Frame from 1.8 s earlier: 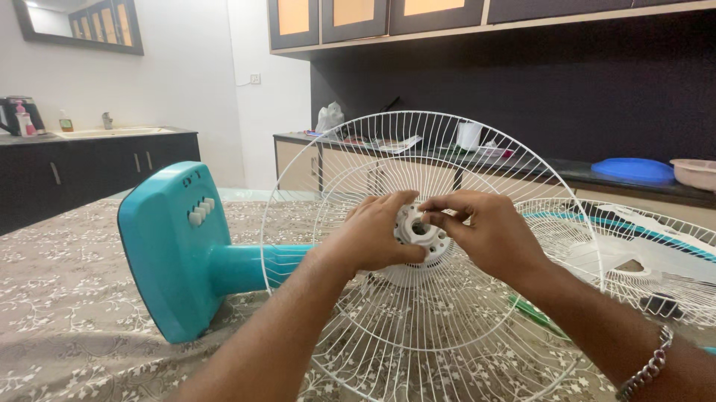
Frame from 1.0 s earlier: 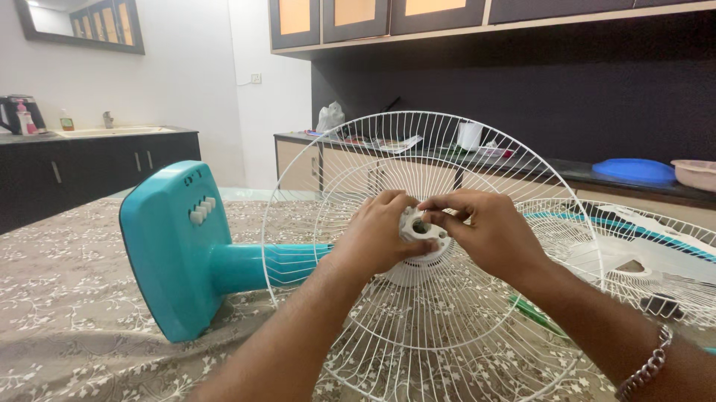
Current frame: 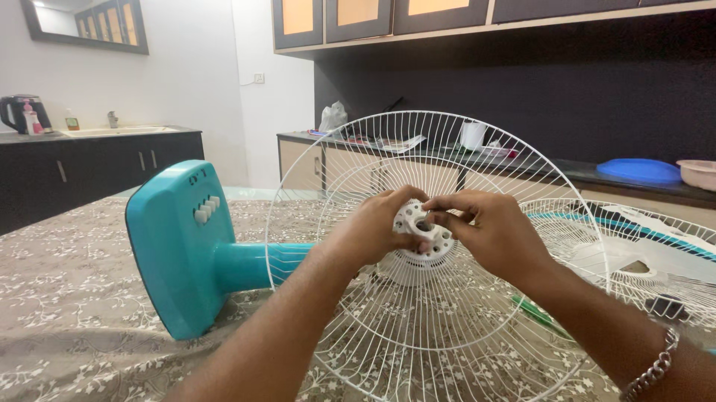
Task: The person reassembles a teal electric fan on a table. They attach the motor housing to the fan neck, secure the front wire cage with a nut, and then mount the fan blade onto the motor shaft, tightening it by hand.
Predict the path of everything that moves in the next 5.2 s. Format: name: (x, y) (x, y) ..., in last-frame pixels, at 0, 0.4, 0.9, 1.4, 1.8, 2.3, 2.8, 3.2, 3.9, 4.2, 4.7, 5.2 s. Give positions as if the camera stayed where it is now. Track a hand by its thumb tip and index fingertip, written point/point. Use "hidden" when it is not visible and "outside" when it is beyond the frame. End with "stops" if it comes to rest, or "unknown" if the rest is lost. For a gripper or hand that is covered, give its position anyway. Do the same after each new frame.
left hand: (429, 252)/(425, 204) (441, 256)/(421, 213) (405, 238)/(411, 200) (445, 261)/(408, 191) (443, 263)/(403, 172) (413, 249)/(394, 163) (415, 246)/(396, 159) (433, 295)/(401, 180) (428, 292)/(410, 189) (429, 295)/(406, 182) stops
right hand: (435, 224)/(428, 213) (437, 223)/(430, 212) (434, 224)/(430, 214) (438, 223)/(431, 213) (436, 224)/(429, 212) (437, 227)/(431, 214) (434, 227)/(429, 216) (434, 225)/(428, 213) (430, 244)/(440, 197) (428, 251)/(436, 211) (438, 244)/(461, 235) (431, 237)/(453, 221)

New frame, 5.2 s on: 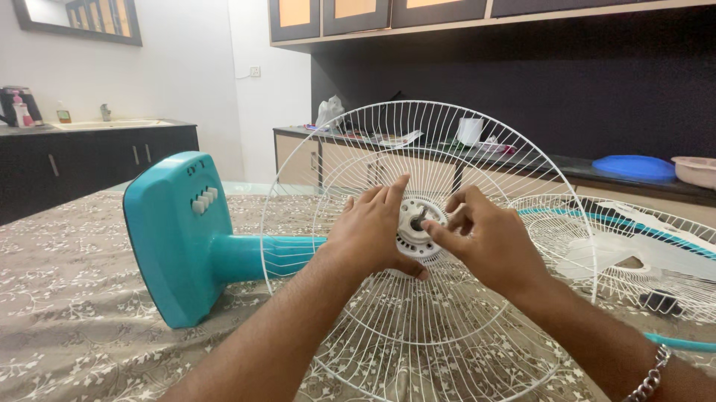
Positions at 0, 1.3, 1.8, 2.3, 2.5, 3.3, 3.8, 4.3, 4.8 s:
right hand: (426, 230)/(449, 214) (420, 241)/(438, 209) (415, 248)/(416, 202) (410, 249)/(421, 210) (417, 244)/(449, 238) (406, 254)/(423, 222) (411, 248)/(445, 234) (407, 247)/(439, 225) (402, 242)/(444, 259)

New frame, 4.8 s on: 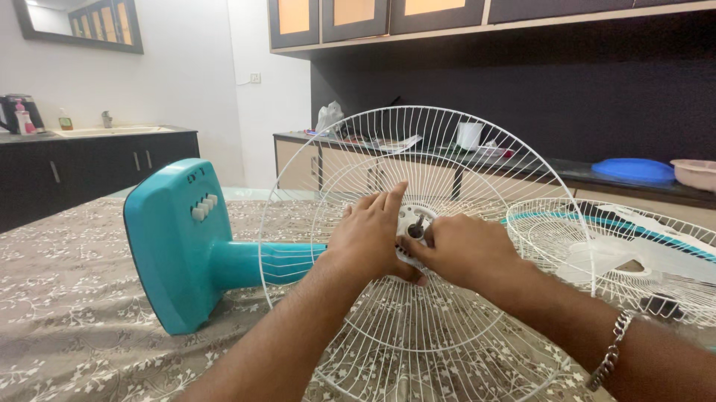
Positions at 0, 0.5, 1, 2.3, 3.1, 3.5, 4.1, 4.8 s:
left hand: (424, 292)/(398, 181) (425, 294)/(398, 182) (426, 291)/(401, 178) (425, 293)/(402, 179) (427, 287)/(404, 186) (429, 224)/(424, 215) (424, 220)/(421, 217) (422, 217)/(422, 214)
right hand: (400, 246)/(443, 263) (427, 254)/(426, 218) (409, 257)/(444, 246) (438, 247)/(412, 216) (417, 260)/(426, 220) (411, 258)/(436, 225) (412, 253)/(432, 231) (401, 246)/(427, 236)

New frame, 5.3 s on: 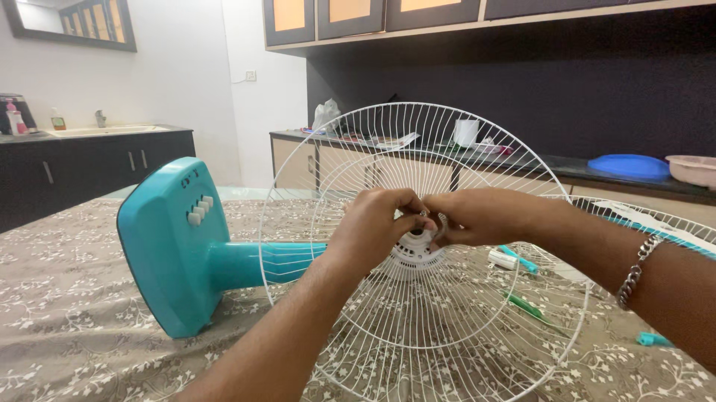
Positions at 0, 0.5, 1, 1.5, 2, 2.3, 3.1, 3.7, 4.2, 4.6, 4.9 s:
white plastic guard nut: (417, 234) (418, 235) (419, 236) (419, 234) (424, 238) (430, 238) (439, 239) (436, 238) (421, 226) stops
white wire rear fan guard: (421, 242) (421, 242) (422, 245) (421, 242) (426, 245) (430, 243) (436, 244) (433, 241) (425, 238) stops
left hand: (423, 219)/(420, 215) (423, 220)/(421, 216) (424, 218)/(423, 216) (425, 221)/(423, 216) (433, 220)/(430, 213) (441, 221)/(435, 217) (445, 221)/(440, 216) (437, 219)/(429, 215) (431, 239)/(406, 209) (432, 255)/(413, 216) (424, 253)/(418, 211)
right hand: (431, 248)/(425, 224) (407, 258)/(424, 224) (415, 251)/(433, 228) (435, 245)/(423, 215) (436, 243)/(432, 213) (429, 256)/(440, 221) (444, 263)/(453, 227) (419, 251)/(445, 230) (430, 237)/(433, 207) (434, 220)/(424, 211) (432, 216)/(422, 208)

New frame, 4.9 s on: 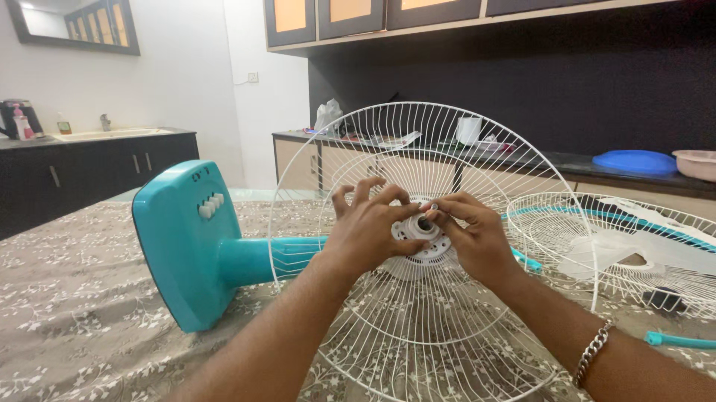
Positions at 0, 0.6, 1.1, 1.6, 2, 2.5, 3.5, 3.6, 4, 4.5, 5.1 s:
left hand: (426, 256)/(419, 213) (411, 252)/(430, 220) (454, 248)/(414, 210) (448, 241)/(421, 210) (439, 258)/(434, 219) (413, 255)/(436, 231) (450, 234)/(404, 211) (447, 234)/(405, 211) (451, 234)/(416, 207) (448, 250)/(432, 221) (421, 218)/(389, 171)
right hand: (433, 218)/(423, 210) (437, 219)/(425, 218) (437, 218)/(427, 213) (436, 213)/(425, 208) (438, 219)/(427, 214) (437, 221)/(425, 219) (436, 217)/(427, 211) (435, 217)/(426, 212) (435, 219)/(427, 215) (438, 222)/(427, 218) (456, 224)/(459, 197)

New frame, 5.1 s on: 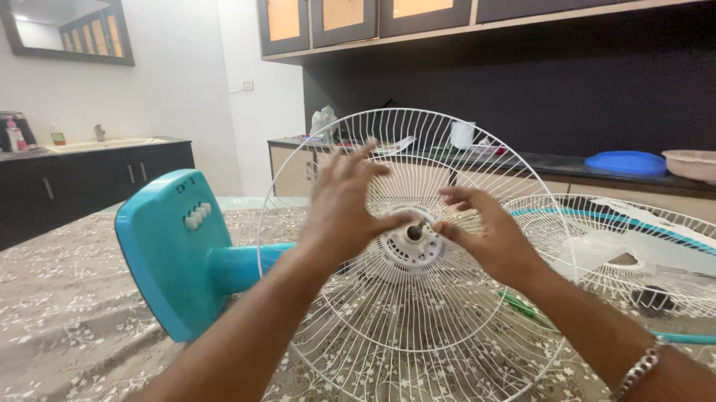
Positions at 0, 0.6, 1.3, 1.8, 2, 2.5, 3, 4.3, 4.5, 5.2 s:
translucent three-wing fan blade: (621, 248) (621, 248) (621, 248) (615, 257) (615, 245) (629, 150) (402, 224) (409, 223) (412, 219) (409, 223)
left hand: (411, 222)/(381, 177) (269, 221)/(288, 228) (268, 217)/(287, 226) (294, 189)/(273, 173) (332, 181)/(319, 164) (365, 130)/(356, 133) (385, 174)/(371, 169) (412, 198)/(407, 195) (410, 199)/(405, 194) (397, 196)/(368, 187)
right hand: (446, 229)/(450, 203) (552, 263)/(540, 262) (596, 228)/(613, 246) (584, 260)/(637, 250) (619, 254)/(675, 236) (648, 173)/(670, 165) (487, 210)/(488, 203) (499, 211)/(499, 210) (543, 196)/(542, 198) (628, 296)/(631, 286)

